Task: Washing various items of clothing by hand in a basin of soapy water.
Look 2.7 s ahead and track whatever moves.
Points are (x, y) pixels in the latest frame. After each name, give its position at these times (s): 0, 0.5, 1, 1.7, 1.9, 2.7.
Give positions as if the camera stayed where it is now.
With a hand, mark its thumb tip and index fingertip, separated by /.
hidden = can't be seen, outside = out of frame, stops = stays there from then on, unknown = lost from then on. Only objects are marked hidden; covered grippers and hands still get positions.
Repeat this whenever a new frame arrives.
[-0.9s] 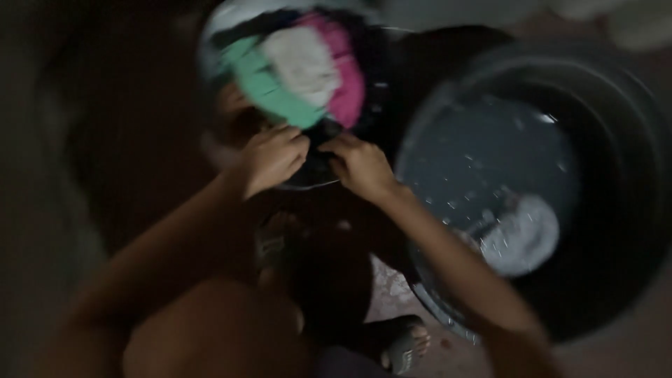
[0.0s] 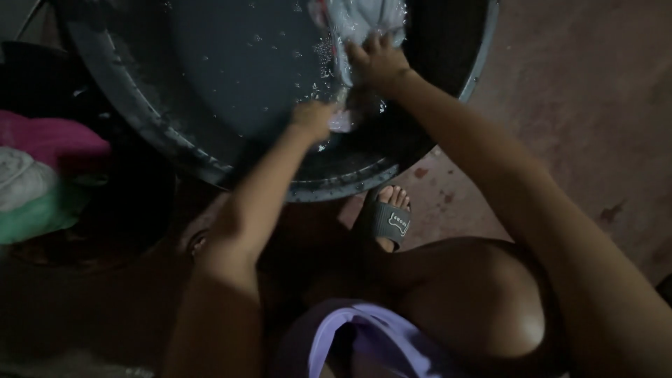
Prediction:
light grey garment with red print: (359, 53) (328, 65) (313, 67) (306, 75) (298, 83) (293, 53)
left hand: (325, 133)/(336, 108) (262, 96)/(253, 58) (288, 111)/(280, 77) (319, 83)/(313, 35) (309, 104)/(300, 77) outside
right hand: (366, 90)/(347, 37) outside/(331, 22) (357, 71)/(371, 48) (325, 76)/(311, 69) (340, 72)/(334, 51) (330, 83)/(331, 69)

